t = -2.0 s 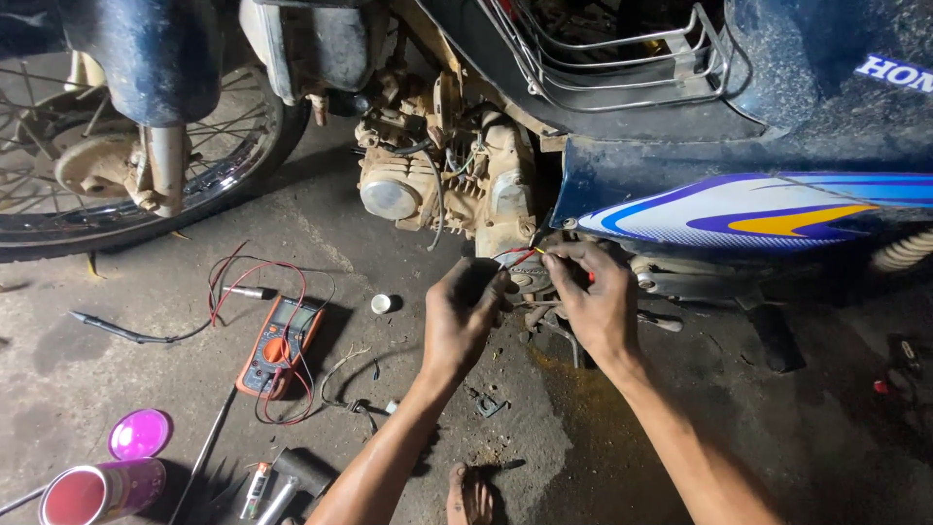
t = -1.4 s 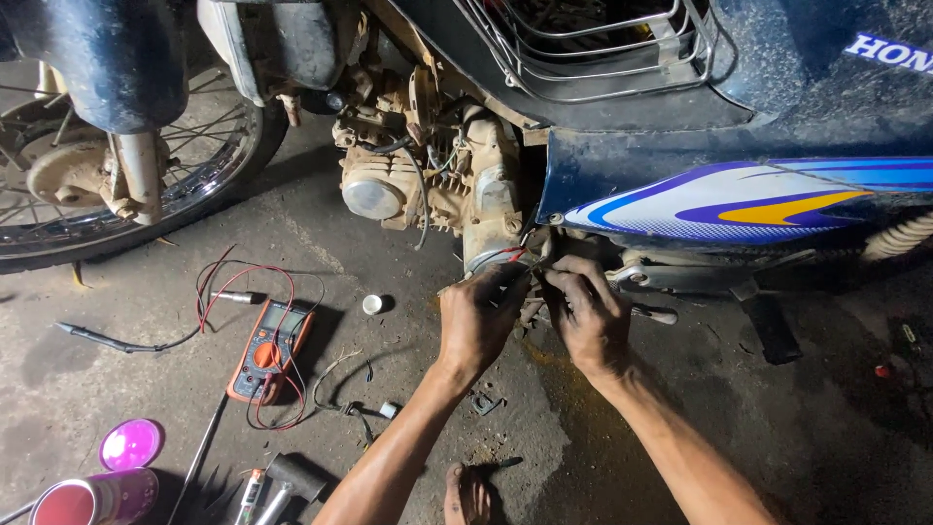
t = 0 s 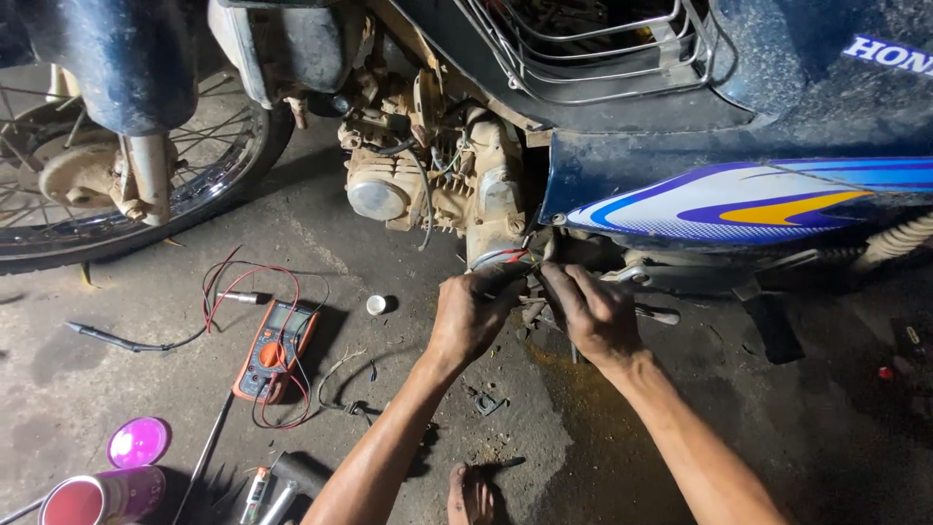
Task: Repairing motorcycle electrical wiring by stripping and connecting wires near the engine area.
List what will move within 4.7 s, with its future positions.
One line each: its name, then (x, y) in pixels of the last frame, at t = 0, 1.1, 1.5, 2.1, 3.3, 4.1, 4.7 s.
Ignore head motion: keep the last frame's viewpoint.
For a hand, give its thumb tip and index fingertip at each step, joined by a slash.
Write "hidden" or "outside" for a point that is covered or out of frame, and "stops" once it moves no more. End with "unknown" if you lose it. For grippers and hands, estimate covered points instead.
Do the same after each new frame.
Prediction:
wire bundle with red sleeves: (518, 257) (516, 253) (516, 249) (506, 247) (498, 241) (484, 232) (475, 228)
left hand: (524, 290)/(528, 269) (517, 284)/(526, 268) (519, 279)/(527, 266) (509, 279)/(516, 261) (495, 272)/(494, 261) (472, 262)/(466, 251) (466, 242)/(462, 239)
right hand: (555, 283)/(544, 269) (545, 260)/(573, 296) (553, 277)/(542, 262) (535, 270)/(547, 308) (532, 267)/(511, 241) (511, 232)/(517, 256) (511, 236)/(495, 231)

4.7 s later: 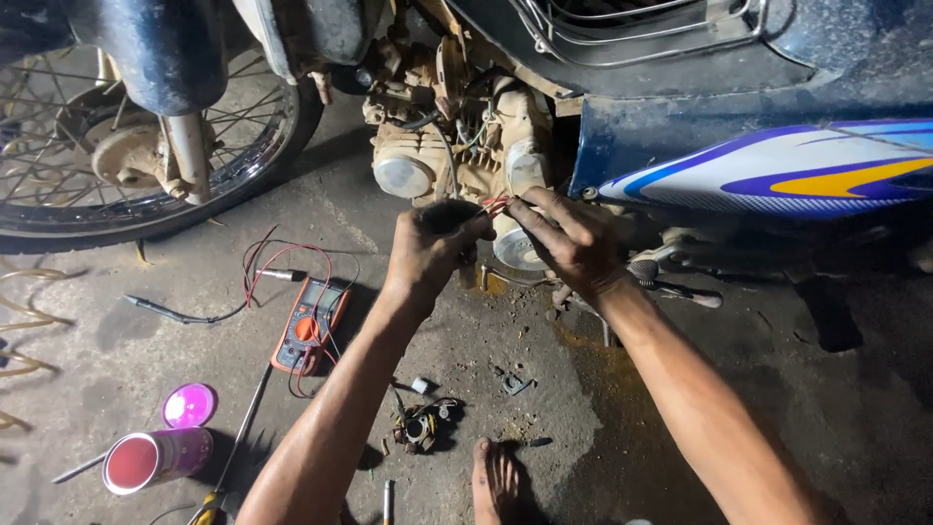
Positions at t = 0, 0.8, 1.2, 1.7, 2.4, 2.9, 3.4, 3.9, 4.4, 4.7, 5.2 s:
wire bundle with red sleeves: (494, 206) (500, 221) (498, 223) (498, 222) (499, 214) (503, 211) (504, 210) (511, 222) (503, 222) (509, 220) (523, 229)
left hand: (483, 219)/(480, 216) (494, 235)/(487, 227) (487, 233)/(484, 225) (494, 226)/(488, 221) (490, 223)/(491, 217) (496, 224)/(494, 217) (483, 235)/(488, 223) (503, 248)/(509, 243) (500, 249)/(503, 247) (496, 244)/(499, 241) (521, 262)/(526, 265)
right hand: (534, 214)/(516, 209) (547, 215)/(519, 196) (527, 228)/(529, 228) (515, 224)/(517, 223) (529, 238)/(519, 225) (511, 389)/(496, 392) (558, 266)/(543, 249) (518, 242)/(519, 234) (584, 209)/(570, 205) (565, 227)/(567, 205) (565, 220)/(573, 220)

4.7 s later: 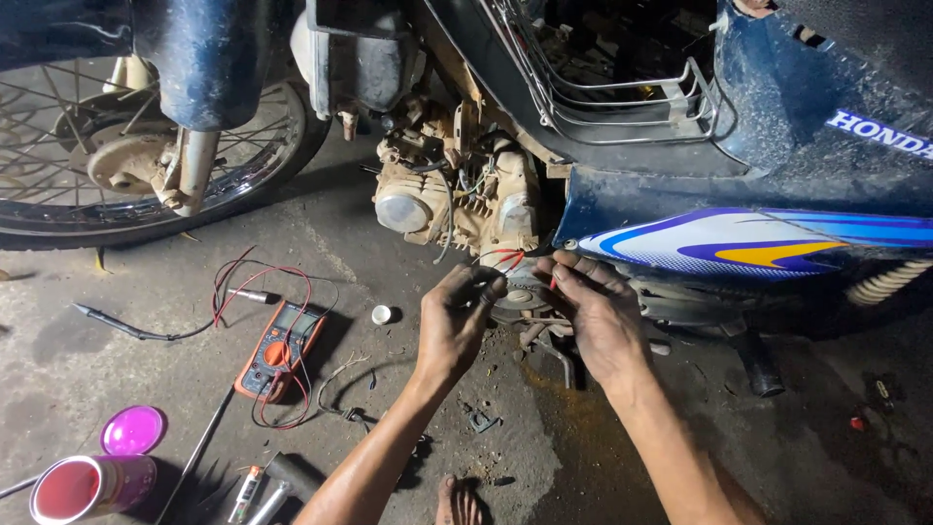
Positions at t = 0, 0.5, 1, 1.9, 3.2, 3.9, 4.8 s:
wire bundle with red sleeves: (512, 261) (525, 270) (525, 271) (525, 271) (511, 269) (523, 267) (525, 277)
left hand: (502, 281)/(502, 279) (526, 298)/(528, 301) (526, 298)/(527, 302) (525, 305)/(526, 297) (508, 298)/(513, 291) (515, 287)/(521, 274) (527, 299)/(539, 289)
right hand: (560, 272)/(560, 253) (560, 266)/(566, 266) (562, 261)/(573, 262) (564, 262)/(579, 257) (531, 277)/(532, 301) (544, 273)/(541, 267) (541, 298)/(544, 297)

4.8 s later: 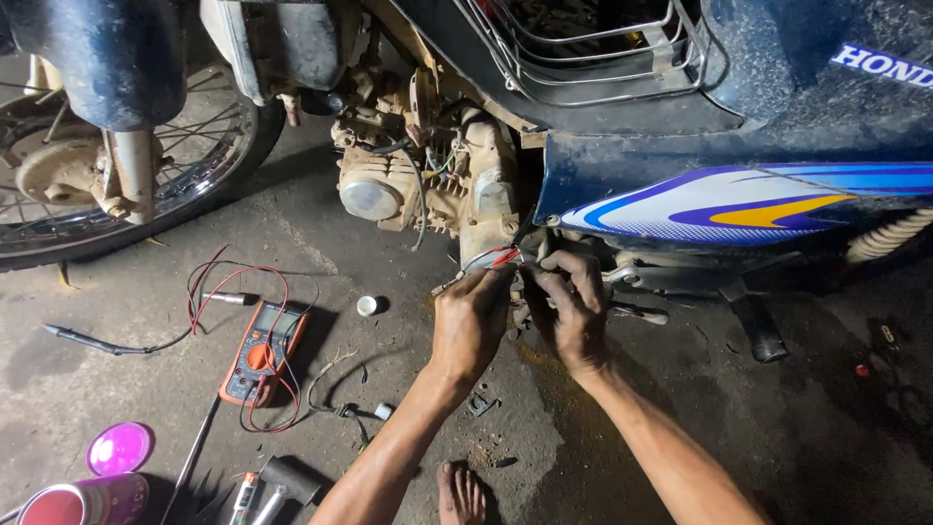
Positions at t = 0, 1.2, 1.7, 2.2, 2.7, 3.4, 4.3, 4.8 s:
right hand: (525, 279)/(528, 277) (536, 290)/(541, 279) (549, 292)/(538, 275) (536, 290)/(527, 290) (550, 281)/(549, 276) (537, 266)/(540, 293) (564, 295)/(537, 255) (529, 264)/(533, 288)

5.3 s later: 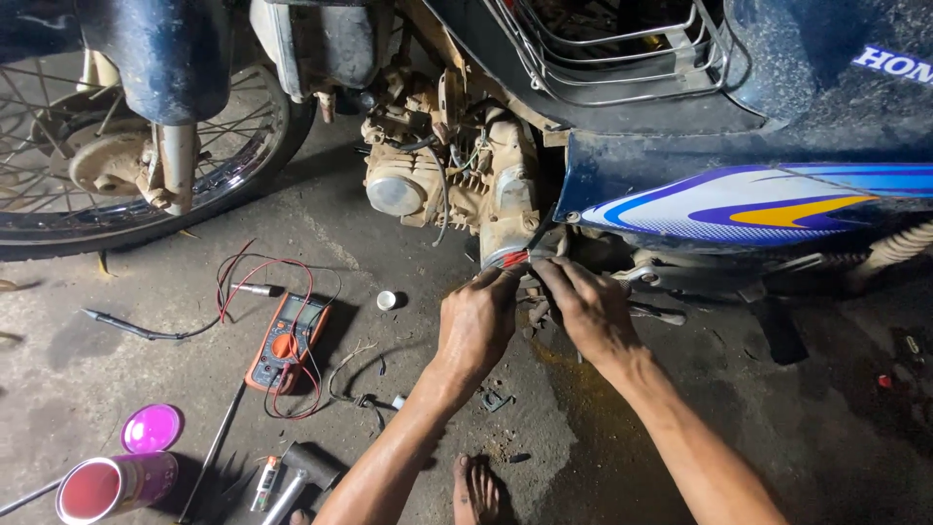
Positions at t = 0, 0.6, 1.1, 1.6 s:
left hand: (510, 290)/(526, 274) (489, 283)/(495, 275) (488, 276)/(490, 266) (485, 264)/(490, 251)
right hand: (539, 280)/(531, 264) (519, 271)/(522, 246) (525, 263)/(512, 262) (518, 259)/(506, 243)

